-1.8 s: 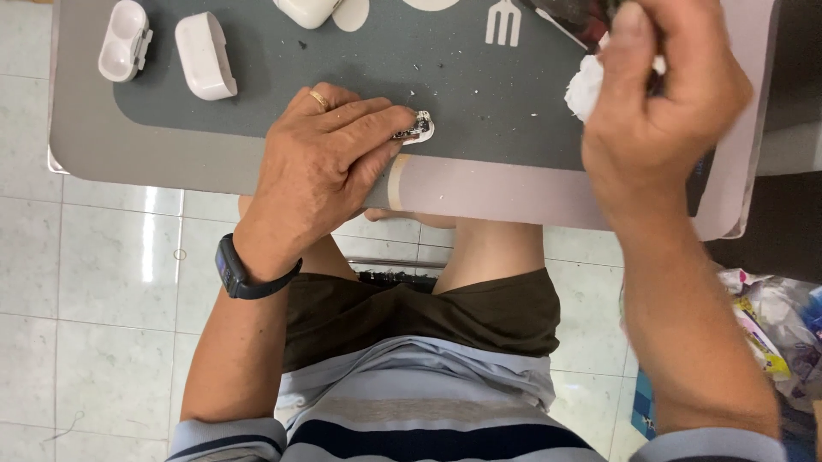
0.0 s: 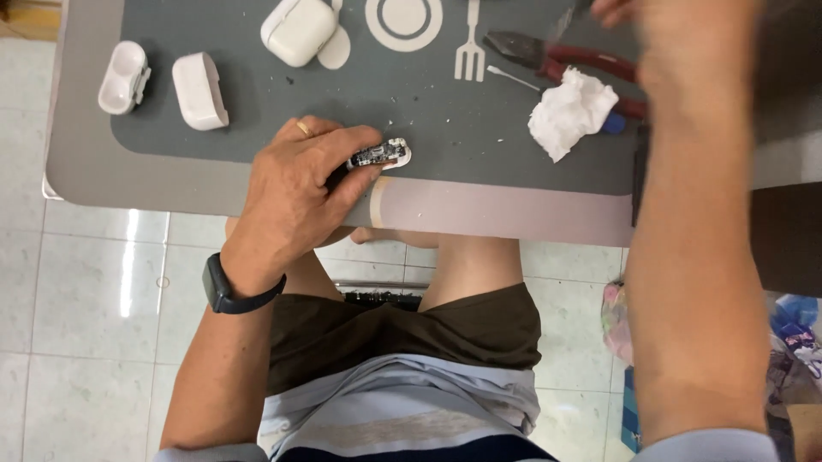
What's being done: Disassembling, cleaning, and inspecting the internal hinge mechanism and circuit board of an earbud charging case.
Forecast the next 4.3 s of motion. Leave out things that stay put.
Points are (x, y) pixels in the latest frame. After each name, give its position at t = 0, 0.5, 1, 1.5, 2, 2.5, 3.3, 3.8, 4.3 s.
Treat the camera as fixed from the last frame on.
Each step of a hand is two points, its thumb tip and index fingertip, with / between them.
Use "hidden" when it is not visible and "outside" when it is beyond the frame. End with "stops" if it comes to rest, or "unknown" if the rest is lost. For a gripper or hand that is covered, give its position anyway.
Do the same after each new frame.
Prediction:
black precision screwdriver: (578, 10) (512, 111) (494, 99) (523, 126) (518, 127) (543, 149) (457, 152) (478, 136) (475, 123)
left hand: (379, 163)/(375, 138) (380, 159)/(383, 145) (381, 162)/(384, 143) (381, 159)/(384, 142) (383, 157)/(390, 144) (381, 170)/(385, 164) (380, 173)/(385, 159) (384, 164)/(387, 146) (396, 169)/(387, 144)
right hand: outside (502, 95)/(545, 76) (483, 81)/(514, 65) (526, 101)/(580, 66) (523, 102)/(560, 75) (557, 104)/(577, 69) (420, 156)/(420, 161) (455, 136)/(460, 154) (456, 120)/(513, 143)

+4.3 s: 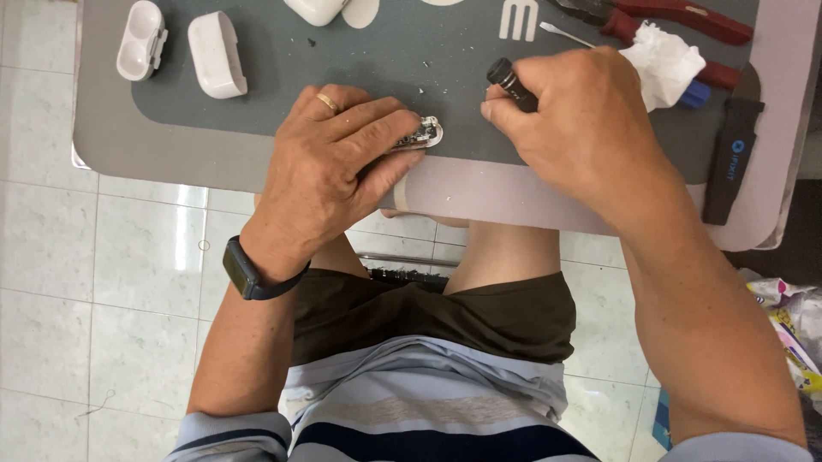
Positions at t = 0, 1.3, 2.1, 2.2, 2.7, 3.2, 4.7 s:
black precision screwdriver: (519, 92) (590, 72) (592, 90) (588, 99) (581, 101) (594, 100) (594, 100)
charging case inner assembly with circuit board: (415, 135) (421, 134) (420, 134) (419, 135) (420, 135) (421, 135) (451, 157)
left hand: (423, 148)/(413, 119) (416, 141)/(412, 124) (418, 143)/(416, 128) (419, 142)/(414, 127) (417, 142)/(416, 128) (416, 140)/(415, 128) (427, 3)/(427, 79)
right hand: (496, 89)/(563, 117) (556, 66)/(549, 78) (556, 83)/(555, 97) (552, 88)/(553, 106) (547, 92)/(545, 109) (563, 90)/(558, 101) (567, 98)/(569, 77)

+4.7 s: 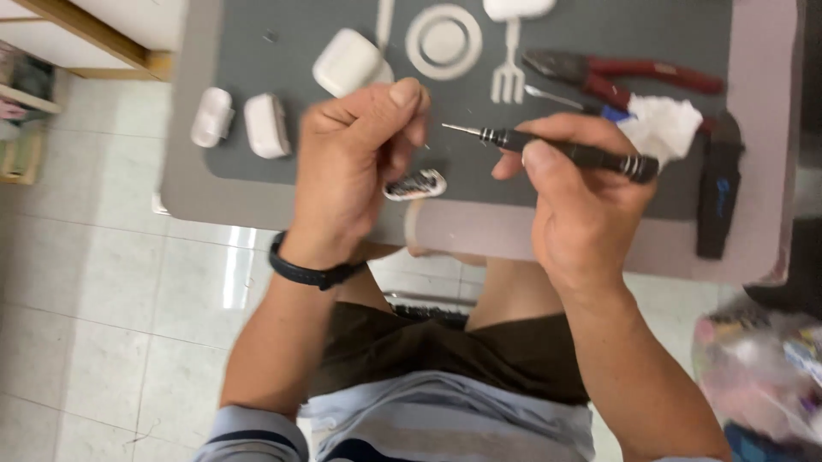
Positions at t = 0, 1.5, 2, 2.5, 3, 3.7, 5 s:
black precision screwdriver: (555, 149) (542, 127) (531, 153) (537, 163) (535, 169) (540, 162) (579, 146)
left hand: (408, 86)/(414, 139) (410, 89)/(438, 98) (401, 90)/(426, 111) (406, 114)/(438, 124) (406, 113)/(438, 127) (405, 107)/(438, 105) (346, 122)/(369, 131)
right hand: (533, 148)/(532, 131) (533, 123)/(520, 114) (497, 155)/(497, 118) (505, 157)/(523, 148) (510, 165)/(538, 157) (517, 162)/(548, 153) (539, 129)/(559, 115)

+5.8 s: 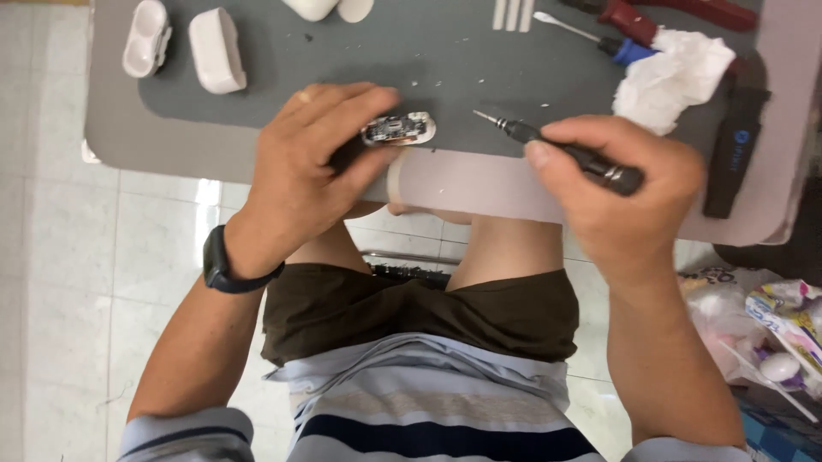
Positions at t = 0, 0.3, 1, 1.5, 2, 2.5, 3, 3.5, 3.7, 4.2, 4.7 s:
black precision screwdriver: (565, 150) (564, 153) (521, 184) (537, 176) (536, 136) (537, 142) (500, 165) (507, 166) (523, 158) (525, 145) (528, 145)
left hand: (401, 143)/(392, 98) (398, 133)/(397, 122) (403, 127)/(396, 117) (407, 129)/(396, 116) (403, 128)/(399, 120) stops
right hand: (537, 139)/(546, 134) (532, 149)/(547, 135) (491, 175)/(501, 174) (511, 170)/(526, 159) (516, 126)/(519, 129) (514, 129)/(517, 132) (473, 157)/(485, 156) (481, 156)/(490, 156) (498, 149)/(507, 149) (499, 139)/(512, 130) (503, 139)/(514, 130)

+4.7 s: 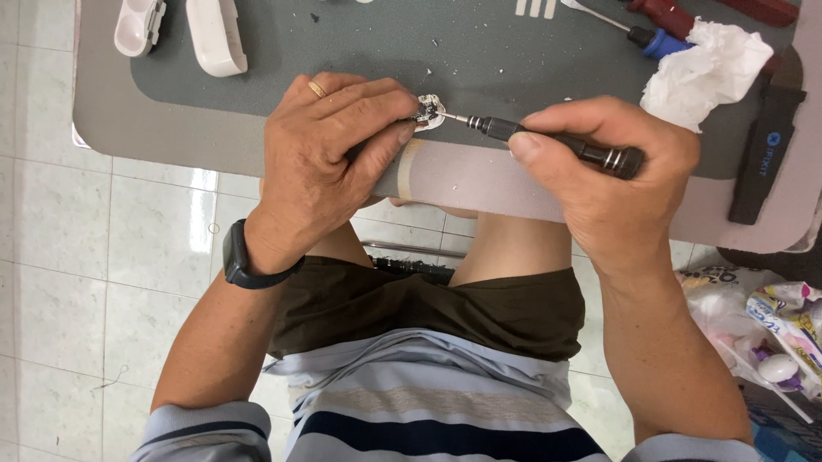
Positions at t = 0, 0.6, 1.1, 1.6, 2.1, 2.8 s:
black precision screwdriver: (547, 140) (581, 135) (563, 130) (547, 130) (525, 129) (517, 122)
left hand: (410, 115)/(413, 114) (427, 124)/(420, 101) (414, 121)/(404, 87) (413, 118)/(408, 101) stops
right hand: (520, 132)/(532, 123) (562, 101)/(558, 116) (500, 96)/(439, 128) (528, 107)/(440, 111) (475, 87)/(456, 127) (459, 87)/(454, 126)

